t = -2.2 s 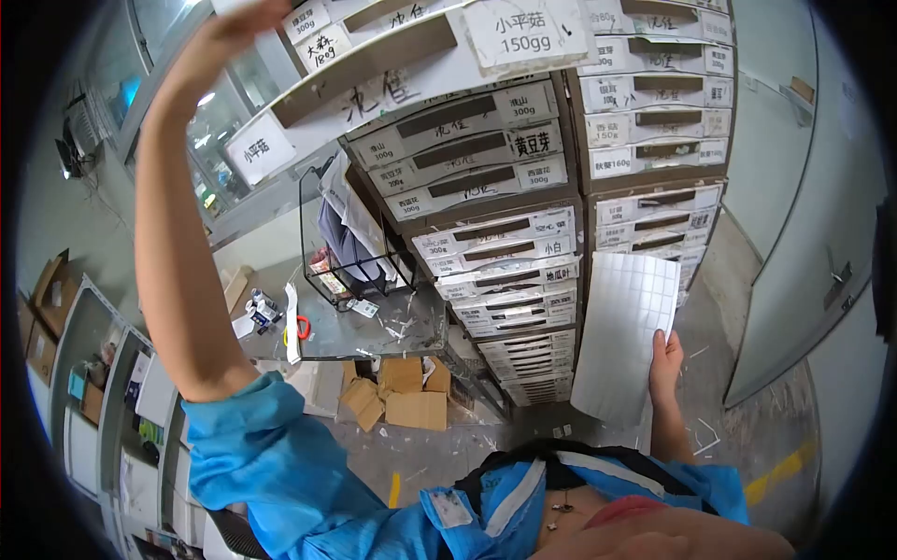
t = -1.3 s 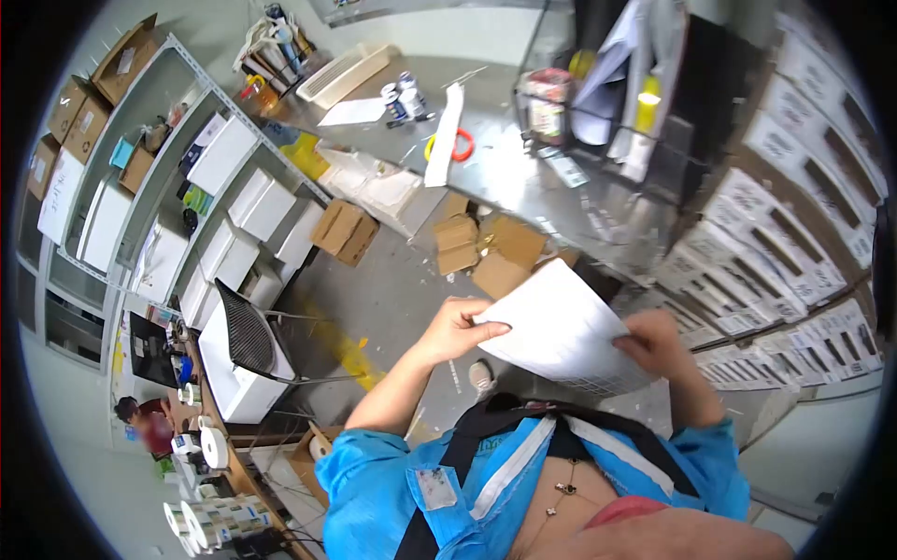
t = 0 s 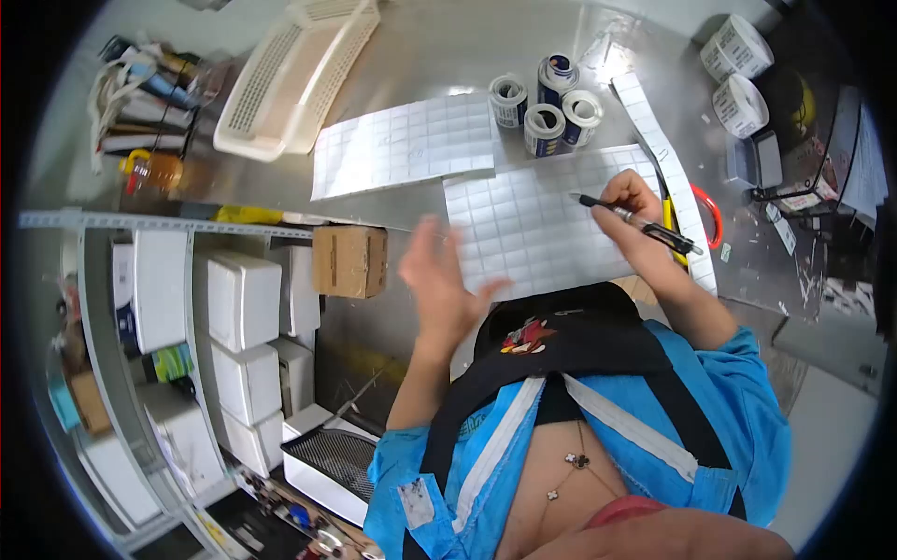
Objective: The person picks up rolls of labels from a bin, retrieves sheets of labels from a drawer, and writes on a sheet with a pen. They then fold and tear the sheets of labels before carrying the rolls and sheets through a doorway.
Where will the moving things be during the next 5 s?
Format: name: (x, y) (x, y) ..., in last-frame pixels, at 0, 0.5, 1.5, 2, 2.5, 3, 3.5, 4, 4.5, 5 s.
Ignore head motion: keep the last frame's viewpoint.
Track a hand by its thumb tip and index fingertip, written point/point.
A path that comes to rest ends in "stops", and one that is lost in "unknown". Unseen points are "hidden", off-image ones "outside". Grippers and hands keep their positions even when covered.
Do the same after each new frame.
white gridded label sheet: (547, 224) (547, 224) (547, 224) (547, 224) (547, 224) (547, 224) (374, 241) (361, 130) (435, 171) hidden
black pen: (638, 224) (598, 246) (594, 248) (626, 244) (620, 253) (643, 254) (686, 267) (628, 319) (693, 424) (749, 485)
left hand: (500, 279)/(464, 225) (505, 275)/(536, 239) (502, 277)/(538, 239) (502, 281)/(538, 240) (501, 279)/(539, 242) (502, 277)/(538, 244) (252, 252)/(227, 231) (259, 191)/(261, 166) (453, 244)/(446, 228) (758, 427)/(760, 427)
right hand: (600, 210)/(606, 199) (550, 225)/(563, 222) (549, 224)/(562, 224) (571, 225)/(585, 228) (575, 229)/(590, 233) (595, 217)/(607, 224) (680, 200)/(670, 181) (630, 255)/(626, 243) (712, 385)/(721, 379) (763, 470)/(767, 466)

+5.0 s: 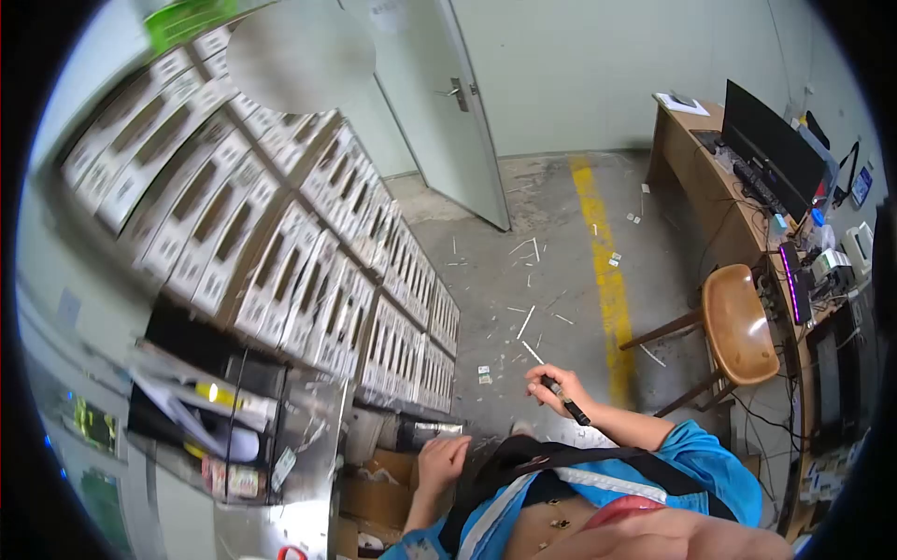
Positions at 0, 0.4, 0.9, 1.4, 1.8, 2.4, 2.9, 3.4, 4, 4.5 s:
black pen: (563, 399) (649, 219) (630, 95) (575, 60) (569, 47) (569, 47) (558, 54) (545, 79) (431, 122) (387, 169)
left hand: (466, 446)/(466, 440) (554, 199)/(557, 194) (567, 116)/(567, 113) (562, 64)/(560, 61) (570, 45)/(566, 41) (572, 40)/(571, 37) (566, 59)/(565, 55) (560, 80)/(555, 74) (532, 149)/(530, 149) (446, 259)/(440, 258)
right hand: (533, 389)/(529, 378) (634, 206)/(635, 202) (619, 89)/(620, 88) (567, 58)/(568, 57) (565, 46)/(567, 45) (567, 47)/(566, 46) (557, 54)/(552, 55) (540, 81)/(538, 87) (433, 126)/(431, 132) (380, 180)/(380, 187)

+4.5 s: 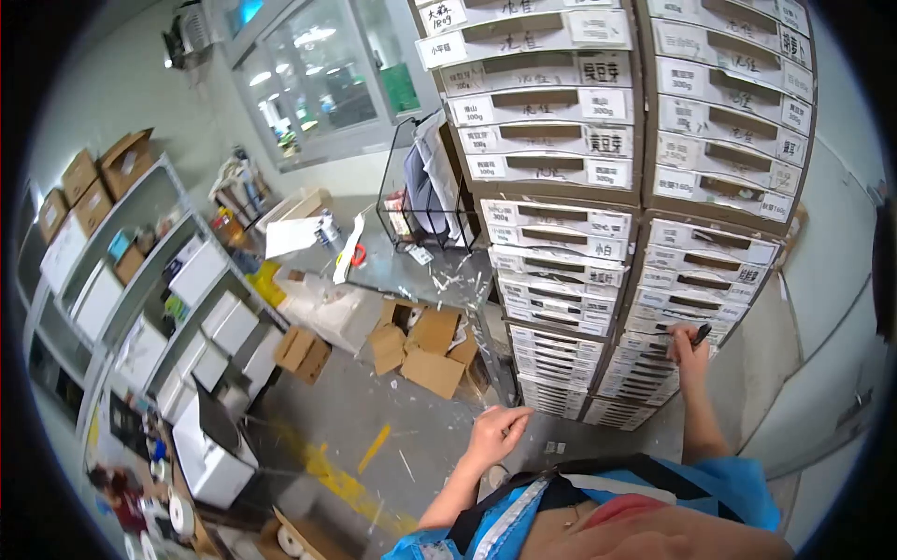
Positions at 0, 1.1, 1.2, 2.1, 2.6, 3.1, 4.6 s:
black pen: (698, 337) (632, 417) (626, 416) (590, 419) (551, 336) (549, 365) (565, 390)
left hand: (525, 418)/(528, 412) (442, 440)/(456, 439) (454, 442)/(462, 435) (517, 426)/(512, 405) (478, 411)/(482, 399) (468, 455)/(467, 452) (539, 379)/(544, 374)
right hand: (678, 330)/(671, 332) (611, 403)/(608, 406) (604, 402)/(601, 404) (574, 404)/(572, 405) (542, 328)/(537, 330) (540, 358)/(537, 365) (574, 385)/(570, 372)

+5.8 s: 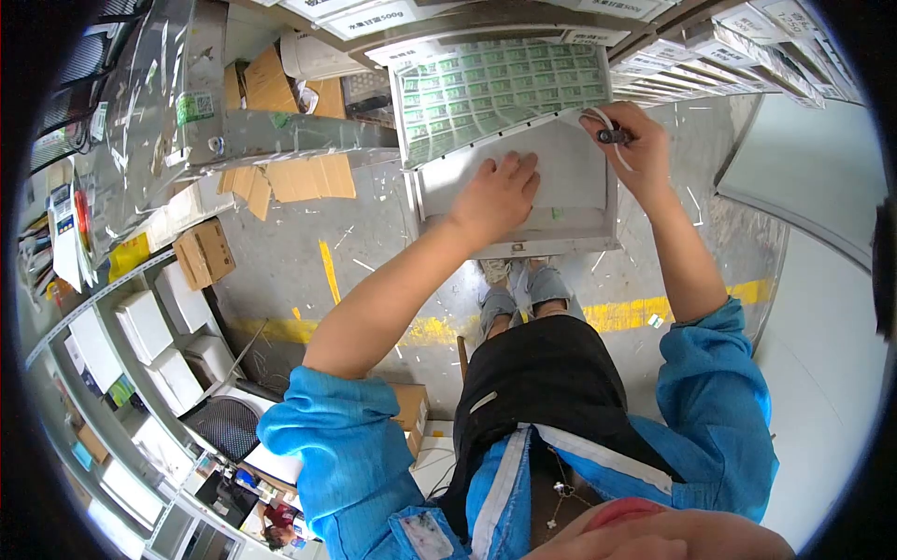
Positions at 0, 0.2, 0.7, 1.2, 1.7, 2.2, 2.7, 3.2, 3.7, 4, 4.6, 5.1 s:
black pen: (611, 136) (610, 136) (593, 148) (706, 135) (820, 365) (830, 439) (828, 459) (824, 467) (814, 489) (810, 499) outside outside
green label sheet with white backing: (526, 175) (527, 177) (540, 204) (513, 362) (555, 339) (539, 506) (534, 540) (532, 541) (510, 556) outside outside outside
stack of green label sheets: (498, 95) (500, 95) (509, 111) hidden hidden hidden hidden hidden hidden hidden hidden hidden
left hand: (526, 204)/(531, 178) (526, 201)/(534, 175) (519, 230)/(527, 212) (359, 492)/(347, 479) (275, 489)/(326, 462) (354, 540)/(371, 526) outside outside outside outside (278, 548)/(258, 535) (274, 540)/(230, 521)
right hand: (590, 130)/(595, 112) (589, 124)/(595, 113) (601, 149)/(585, 128) (690, 224)/(648, 149) (750, 363)/(757, 324) (778, 428)/(793, 383) (780, 452)/(806, 398) (772, 461)/(805, 407) (754, 488)/(796, 427) (749, 495)/(788, 446) outside/(740, 527) outside/(682, 554)

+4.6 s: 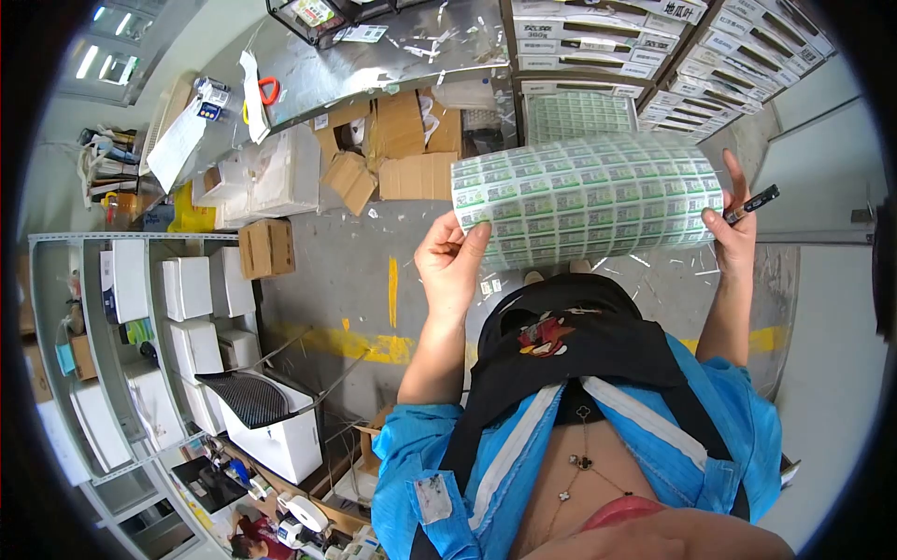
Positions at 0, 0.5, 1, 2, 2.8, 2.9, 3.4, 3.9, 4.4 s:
black pen: (750, 206) (744, 208) (741, 215) (628, 273) (699, 229) (635, 280) (696, 251) (640, 302) (602, 250)
green label sheet with white backing: (589, 199) (580, 204) (580, 209) (554, 242) (508, 251) (548, 255) (563, 226) (536, 250) (530, 273)
left hand: (483, 229)/(477, 208) (474, 233)/(449, 202) (469, 248)/(455, 223) (485, 254)/(475, 250) (510, 247)/(507, 247) (537, 251)/(535, 251) (412, 237)/(420, 225) (478, 230)/(471, 211) (530, 237)/(526, 213)
right hand: (705, 213)/(719, 162) (697, 219)/(704, 175) (693, 225)/(702, 182) (632, 245)/(631, 232) (682, 223)/(677, 207) (636, 245)/(633, 228) (658, 233)/(661, 225) (619, 265)/(619, 255) (582, 201)/(568, 196)

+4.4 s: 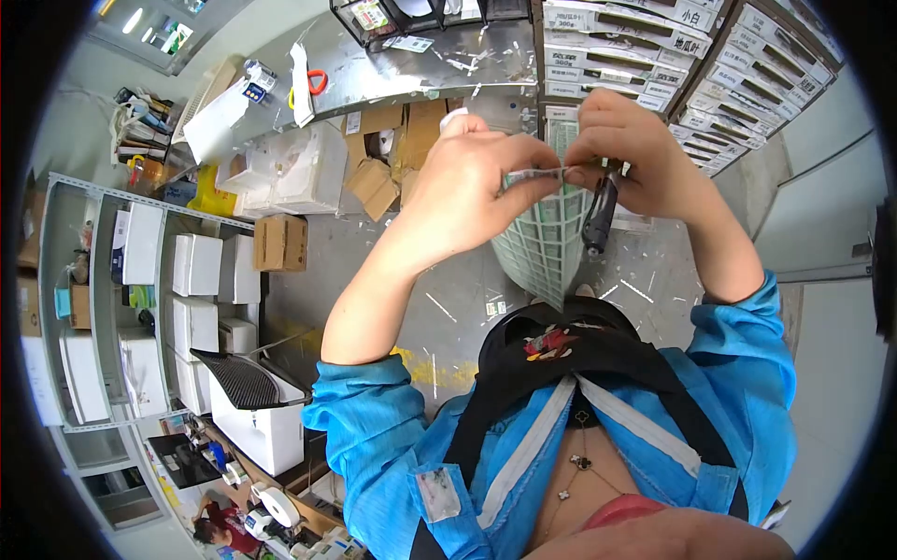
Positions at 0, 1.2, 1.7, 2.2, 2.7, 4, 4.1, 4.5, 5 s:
black pen: (603, 210) (334, 6) (296, 42) (293, 14) (305, 29) outside (487, 16) (644, 64) (775, 203)
green label sheet with white backing: (544, 224) (298, 119) (286, 77) (265, 66) (283, 77) (379, 56) (373, 56) (431, 75) (655, 175)
left hand: (545, 192)/(544, 173) (291, 178)/(289, 152) (268, 70)/(270, 61) (275, 31)/(278, 18) (256, 34)/(250, 37) (319, 32)/(326, 24) (305, 29)/(315, 23) (331, 36)/(334, 60) (309, 52)/(329, 63)
right hand: (588, 172)/(576, 162) (329, 18)/(312, 18) (290, 42)/(283, 41) (283, 22)/(269, 16) (298, 38)/(295, 31) (438, 16)/(470, 11) (468, 48)/(500, 36) (599, 41)/(591, 52) (753, 183)/(742, 190)

